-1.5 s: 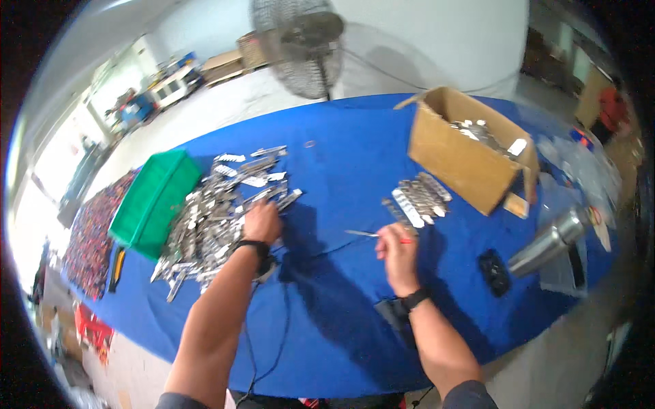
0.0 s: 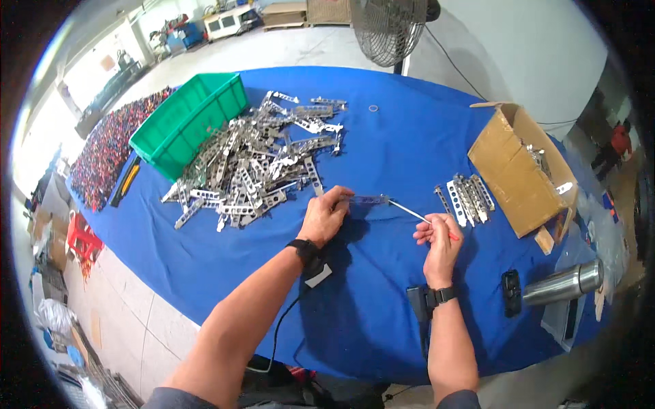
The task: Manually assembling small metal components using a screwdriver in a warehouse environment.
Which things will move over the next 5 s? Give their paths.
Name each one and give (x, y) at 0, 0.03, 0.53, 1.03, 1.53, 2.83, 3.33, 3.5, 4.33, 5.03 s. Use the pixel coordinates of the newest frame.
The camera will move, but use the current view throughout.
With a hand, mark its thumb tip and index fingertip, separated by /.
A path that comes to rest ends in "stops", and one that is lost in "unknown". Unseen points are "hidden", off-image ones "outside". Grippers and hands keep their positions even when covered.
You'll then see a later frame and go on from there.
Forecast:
right hand: (436, 217)/(425, 220) (436, 217)/(425, 220) (422, 217)/(411, 217) stops

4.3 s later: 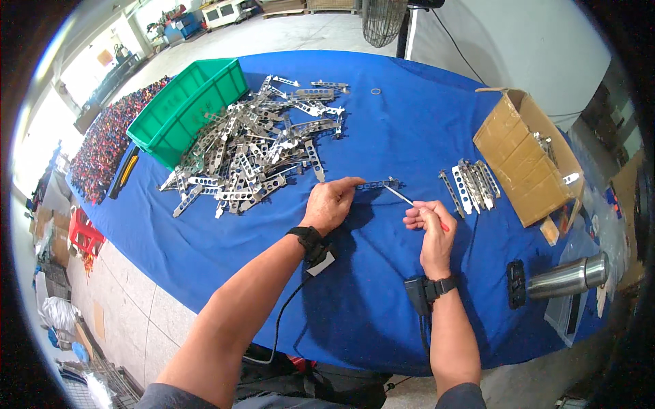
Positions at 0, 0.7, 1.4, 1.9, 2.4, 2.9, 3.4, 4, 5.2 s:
right hand: (425, 207)/(414, 205) (424, 206)/(413, 204) (423, 204)/(413, 206) (420, 202)/(410, 214) (417, 207)/(411, 218) (415, 202)/(410, 218) (419, 204)/(411, 214) (416, 208)/(410, 214) (420, 206)/(416, 220)

